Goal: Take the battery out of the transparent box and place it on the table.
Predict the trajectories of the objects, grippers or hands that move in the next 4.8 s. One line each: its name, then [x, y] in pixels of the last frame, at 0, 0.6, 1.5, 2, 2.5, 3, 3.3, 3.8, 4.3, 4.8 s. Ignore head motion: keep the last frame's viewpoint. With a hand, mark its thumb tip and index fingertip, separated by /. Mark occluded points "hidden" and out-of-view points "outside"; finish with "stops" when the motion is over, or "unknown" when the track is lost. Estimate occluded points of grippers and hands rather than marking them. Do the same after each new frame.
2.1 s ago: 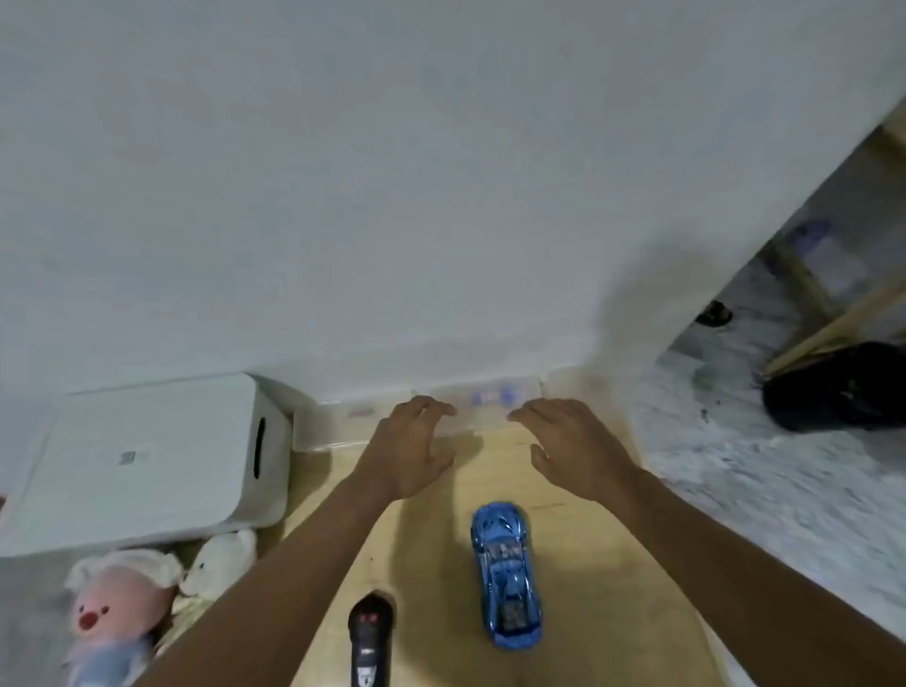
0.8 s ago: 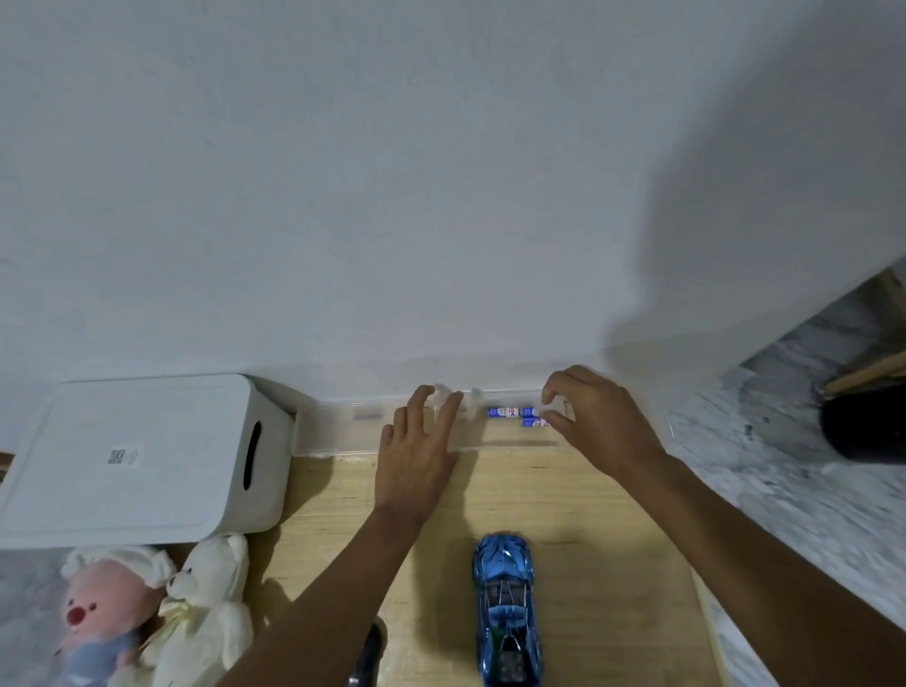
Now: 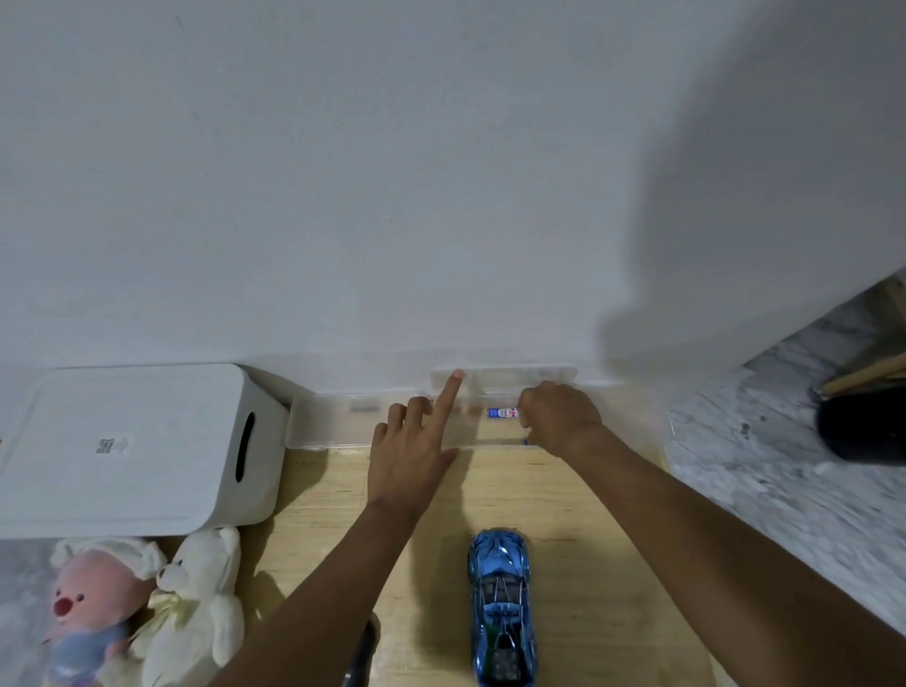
bunch of blue batteries: [504, 414] [510, 422] [499, 420] [523, 412] [514, 417] [507, 470] [510, 464] [496, 470] [506, 462] [513, 465]
right hand: [539, 433]/[530, 415] [514, 434]/[504, 419] [505, 424]/[507, 409] [534, 411]/[535, 401] [528, 411]/[528, 407] [512, 466]/[514, 460] [512, 485]/[513, 468] [519, 490]/[511, 474] [549, 503]/[512, 471] [556, 435]/[557, 403]

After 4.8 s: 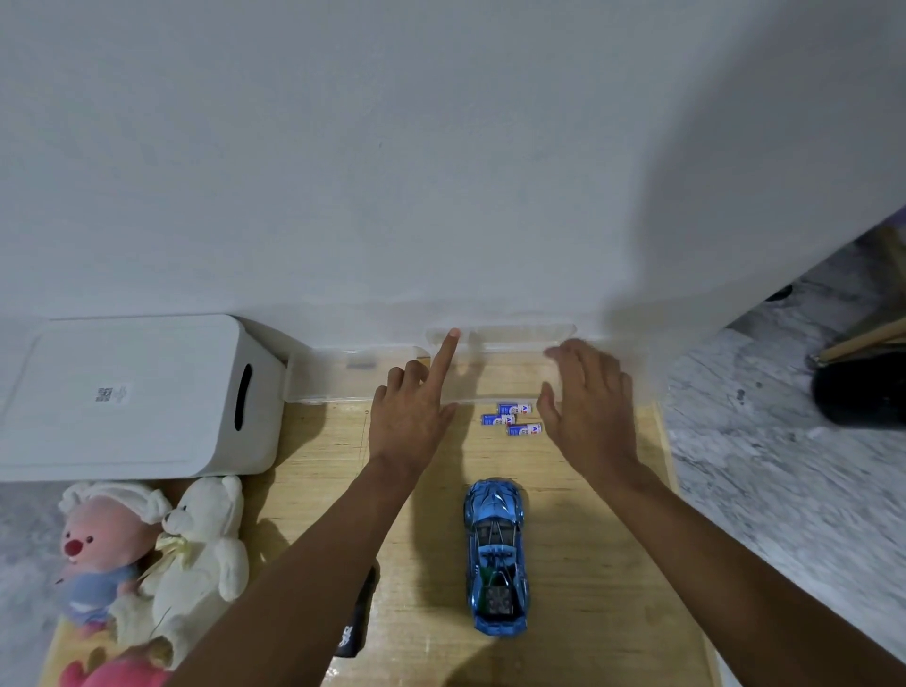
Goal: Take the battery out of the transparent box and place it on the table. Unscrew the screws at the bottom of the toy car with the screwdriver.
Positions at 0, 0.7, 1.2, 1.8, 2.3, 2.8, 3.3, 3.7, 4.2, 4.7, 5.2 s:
small black screwdriver: [362, 364] [362, 364] [362, 364] [362, 364] [362, 364] [362, 364] [362, 364] [362, 373] [380, 387] hidden hidden
left hand: [454, 404]/[441, 330] [441, 414]/[443, 381] [415, 398]/[411, 369] [304, 407]/[324, 383] [329, 399]/[329, 372] [342, 383]/[323, 336] [350, 395]/[315, 331] [347, 388]/[315, 330] [351, 397]/[315, 332] [348, 396]/[314, 332] [342, 413]/[315, 349]
right hand: [552, 388]/[553, 356] [556, 397]/[548, 380] [521, 398]/[518, 382] [428, 410]/[409, 393] [414, 413]/[409, 401] [381, 363]/[392, 345] [369, 381]/[373, 375] [377, 380]/[369, 376] [381, 391]/[376, 386] [403, 338]/[389, 325] [385, 379]/[390, 358]

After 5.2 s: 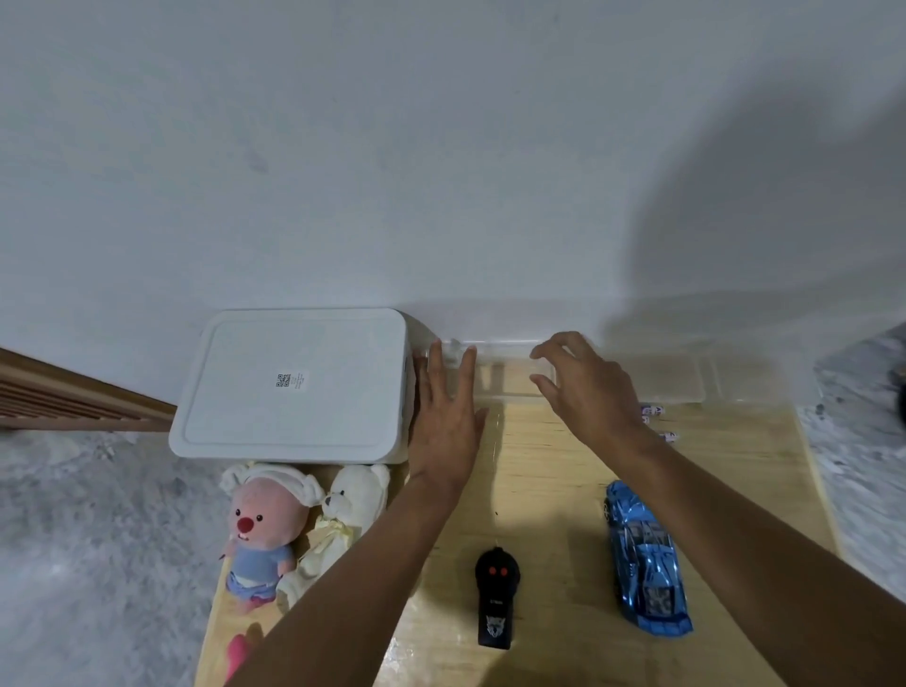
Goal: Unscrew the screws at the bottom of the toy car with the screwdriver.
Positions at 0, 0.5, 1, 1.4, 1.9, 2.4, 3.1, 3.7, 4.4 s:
small black screwdriver: hidden hidden hidden [716, 577] [768, 561] [778, 573] [747, 552] [715, 530] [696, 504]
blue toy car: [647, 558] [647, 558] [647, 558] [653, 562] [674, 562] [693, 567] [648, 579] [635, 580] [626, 562]
black battery cover: hidden hidden hidden hidden hidden [695, 566] [652, 575] [636, 573] [627, 553]
left hand: [484, 408]/[467, 344] [490, 440]/[467, 378] [560, 493]/[556, 439] [650, 594]/[634, 523] [669, 543]/[659, 521] [681, 561]/[696, 528] [666, 614]/[631, 534] [660, 620]/[615, 537] [647, 597]/[604, 518]
right hand: [537, 375]/[540, 355] [541, 395]/[535, 379] [645, 495]/[637, 475] [680, 569]/[670, 533] [698, 575]/[699, 519] [702, 580]/[709, 514] [769, 554]/[751, 586] [700, 536]/[708, 527] [686, 506]/[694, 501]

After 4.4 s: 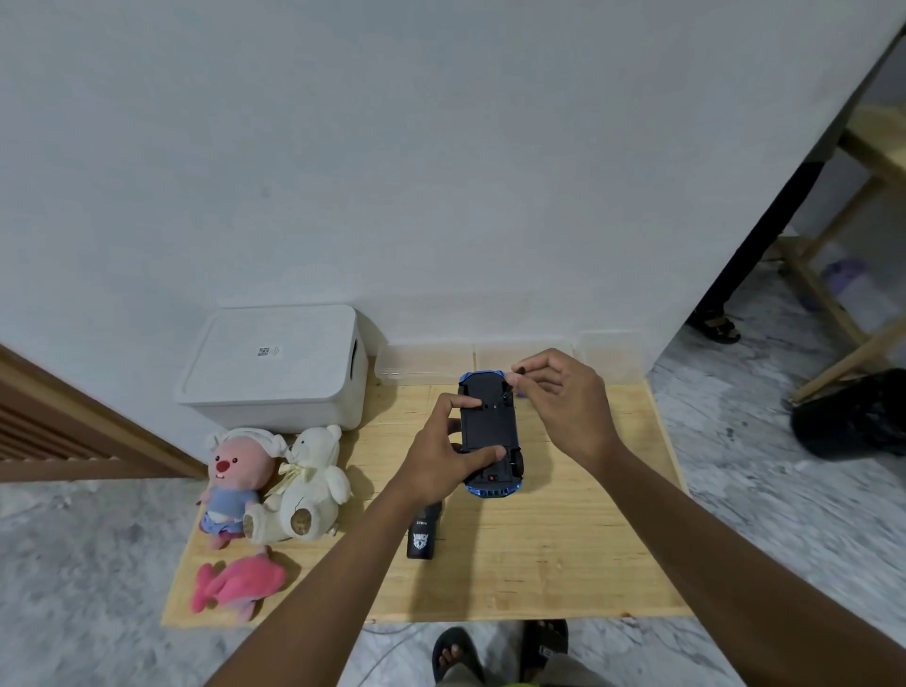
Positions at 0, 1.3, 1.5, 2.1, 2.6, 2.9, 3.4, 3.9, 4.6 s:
small black screwdriver: [517, 374] [500, 394] [500, 385] [498, 388] [501, 387] [503, 387] [507, 382] [544, 456] hidden
black battery cover: [490, 426] [488, 432] [487, 432] [486, 433] [488, 430] [489, 430] [494, 433] [485, 437] [485, 449]
left hand: [502, 451]/[477, 408] [500, 455]/[475, 412] [503, 456]/[477, 412] [502, 456]/[476, 413] [502, 454]/[477, 410] [505, 453]/[479, 409] [508, 457]/[484, 414] [498, 463]/[475, 420] [494, 478]/[478, 433]
right hand: [512, 377]/[517, 374] [499, 385]/[497, 379] [499, 385]/[500, 377] [497, 379]/[494, 370] [496, 384]/[501, 377] [496, 385]/[502, 379] [509, 383]/[505, 370] [539, 442]/[537, 432] [501, 451]/[495, 426]

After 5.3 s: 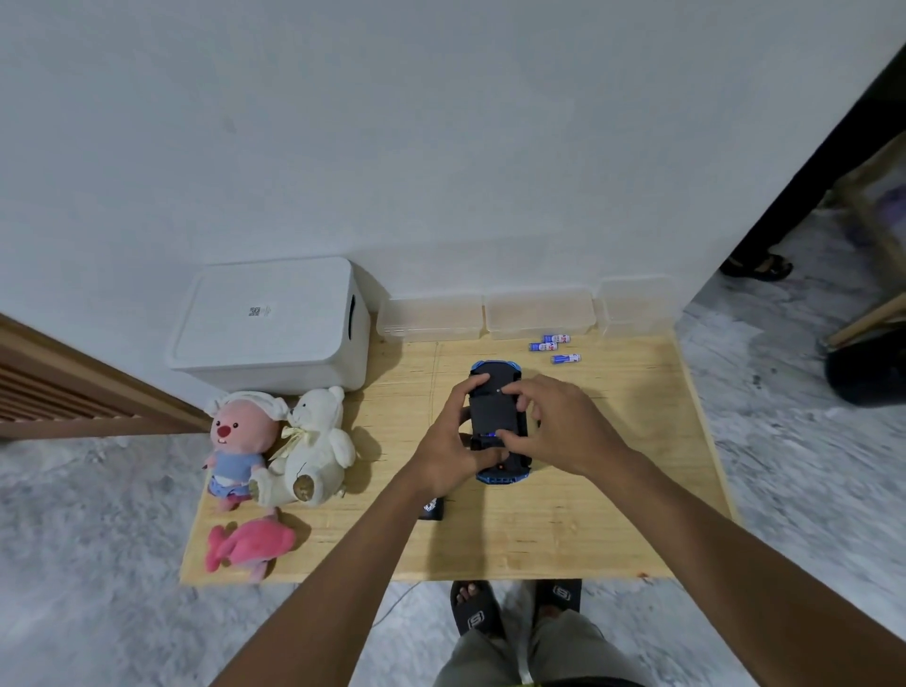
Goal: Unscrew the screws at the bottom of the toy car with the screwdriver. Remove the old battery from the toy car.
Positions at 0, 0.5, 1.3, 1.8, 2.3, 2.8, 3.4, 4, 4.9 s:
black battery cover: [494, 414] [590, 437] stops
blue and white battery: hidden [496, 417] [511, 410] [501, 418] [497, 411] [492, 392] hidden hidden hidden
left hand: [502, 456]/[489, 380] [504, 463]/[486, 389] [522, 464]/[490, 382] [516, 480]/[477, 395] [515, 470]/[474, 388] [509, 456]/[465, 375] [515, 457]/[474, 373] [509, 461]/[474, 379] [518, 460]/[480, 371]
right hand: [500, 434]/[502, 390] [595, 454]/[600, 419] [508, 413]/[525, 409] [489, 417]/[514, 414] [487, 411]/[512, 408] [481, 393]/[494, 387] [488, 408]/[518, 406] [486, 418]/[489, 407] [540, 402]/[552, 430]

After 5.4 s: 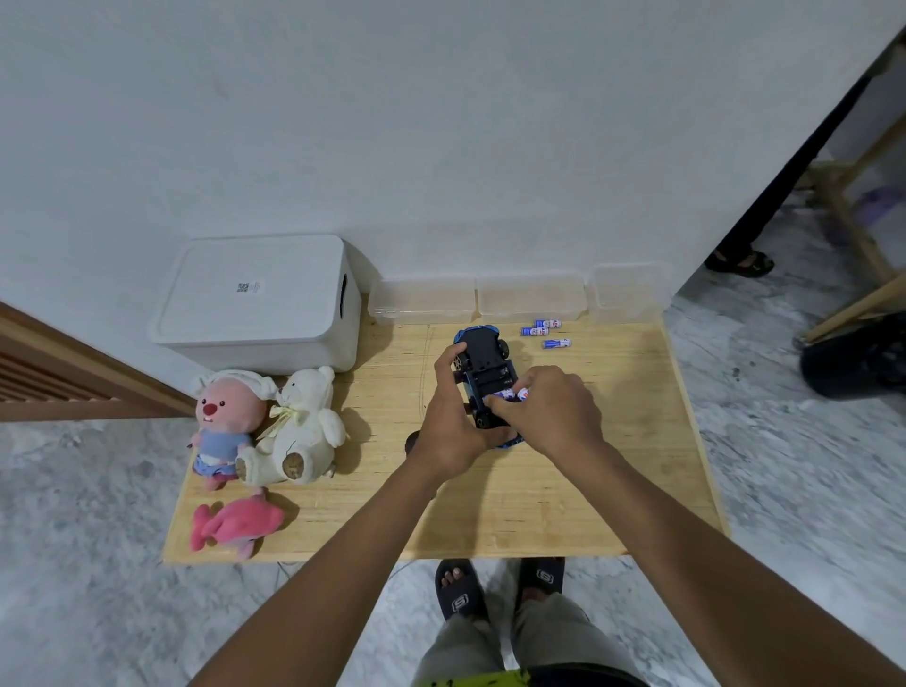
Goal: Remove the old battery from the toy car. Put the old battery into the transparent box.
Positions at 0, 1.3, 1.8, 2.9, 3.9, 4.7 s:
blue and white battery: [511, 395] [557, 369] [552, 390] [673, 308] stops
left hand: [509, 437]/[468, 350] [509, 435]/[474, 345] [490, 438]/[468, 359] [620, 316]/[615, 275] [621, 307]/[618, 267] [630, 306]/[617, 257]
right hand: [490, 394]/[518, 390] [522, 352]/[553, 386] [524, 379]/[538, 411] [651, 309]/[670, 259] [649, 307]/[679, 262] [646, 311]/[670, 272]

